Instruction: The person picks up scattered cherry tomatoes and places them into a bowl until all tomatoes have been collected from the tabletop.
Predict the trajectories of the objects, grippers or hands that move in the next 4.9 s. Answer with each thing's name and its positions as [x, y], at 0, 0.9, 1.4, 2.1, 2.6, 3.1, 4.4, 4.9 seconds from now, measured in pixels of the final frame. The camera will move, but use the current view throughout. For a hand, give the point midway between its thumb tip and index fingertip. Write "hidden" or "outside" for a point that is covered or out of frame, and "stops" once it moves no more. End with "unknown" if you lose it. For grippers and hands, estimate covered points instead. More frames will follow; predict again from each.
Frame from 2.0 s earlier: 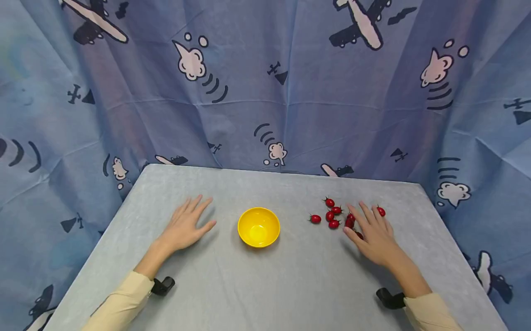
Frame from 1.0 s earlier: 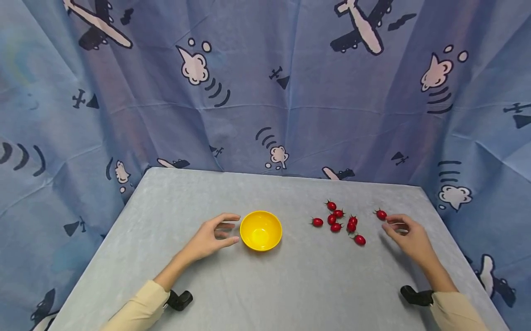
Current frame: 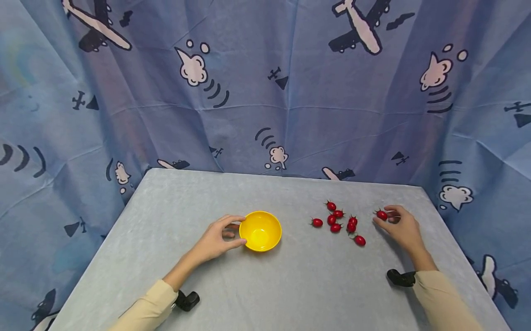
red cherry tomato: [382, 215] [380, 212] [353, 205] [312, 207] [300, 217] [285, 221] [263, 230] [263, 230]
right hand: [387, 213] [388, 212] [360, 205] [320, 208] [308, 218] [294, 222] [307, 224] [343, 221]

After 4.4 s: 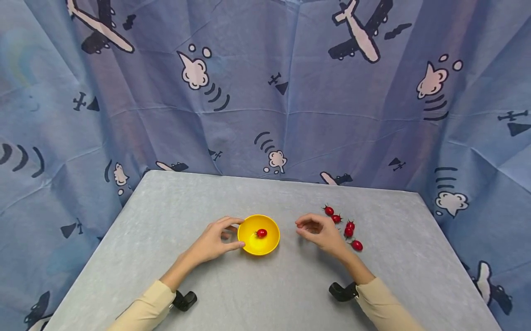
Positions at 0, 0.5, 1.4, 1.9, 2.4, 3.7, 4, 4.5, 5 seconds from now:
red cherry tomato: [357, 246] [357, 246] [357, 246] [357, 246] [357, 244] [348, 225] [343, 224] [322, 222] [307, 221]
right hand: [305, 228] [341, 225] [365, 237] [361, 241] [360, 243] [353, 223] [347, 223] [328, 222] [313, 222]

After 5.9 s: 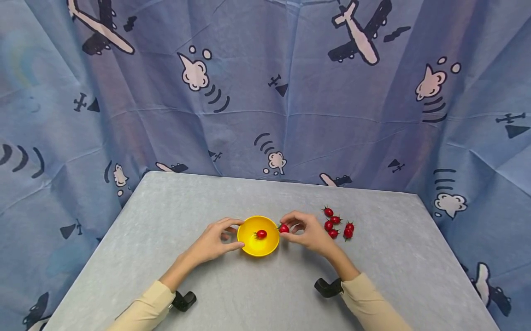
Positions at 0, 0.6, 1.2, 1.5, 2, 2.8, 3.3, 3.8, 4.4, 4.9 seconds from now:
red cherry tomato: [284, 229] [276, 233] [258, 247] stops
right hand: [289, 229] [281, 232] [287, 230] [300, 228] [331, 224] [361, 224] [359, 231] stops

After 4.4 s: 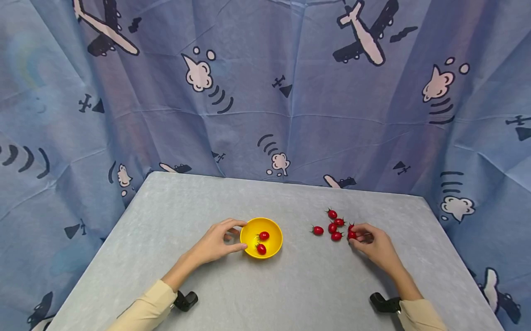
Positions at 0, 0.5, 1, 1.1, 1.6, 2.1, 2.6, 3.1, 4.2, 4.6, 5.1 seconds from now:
red cherry tomato: [352, 235] [353, 233] [354, 228] [353, 227] [343, 221] [331, 219] [316, 219] [300, 221] [279, 229] [265, 243] [265, 243]
right hand: [359, 235] [361, 235] [361, 229] [359, 228] [350, 221] [340, 220] [325, 219] [310, 222] [288, 230] [285, 231] [298, 231]

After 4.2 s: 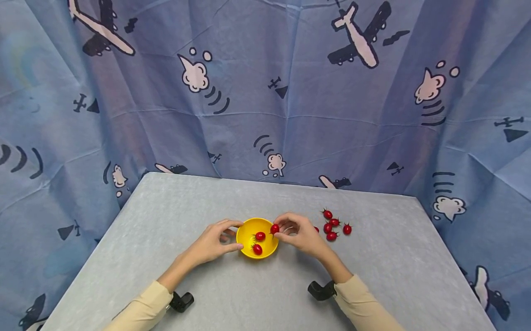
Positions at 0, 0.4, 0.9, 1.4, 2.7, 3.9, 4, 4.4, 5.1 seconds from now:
red cherry tomato: [275, 229] [260, 243] stops
red cherry tomato: [347, 230] [347, 230] [347, 230] [347, 230] [347, 230] [349, 228] [349, 227] [350, 221] [337, 215]
right hand: [284, 230] [281, 231] [293, 230] [316, 229] [358, 228] [354, 228] [355, 227] [356, 220] [343, 215]

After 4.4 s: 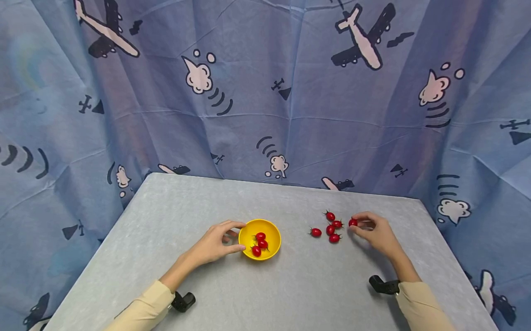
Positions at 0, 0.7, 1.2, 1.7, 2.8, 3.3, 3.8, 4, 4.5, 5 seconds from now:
red cherry tomato: [353, 223] [340, 217] [327, 218] [315, 220] [281, 229] [275, 232] [270, 243] stops
right hand: [359, 222] [346, 217] [335, 218] [322, 221] [290, 230] [283, 232] [290, 230] [300, 229] [330, 227] [350, 230]

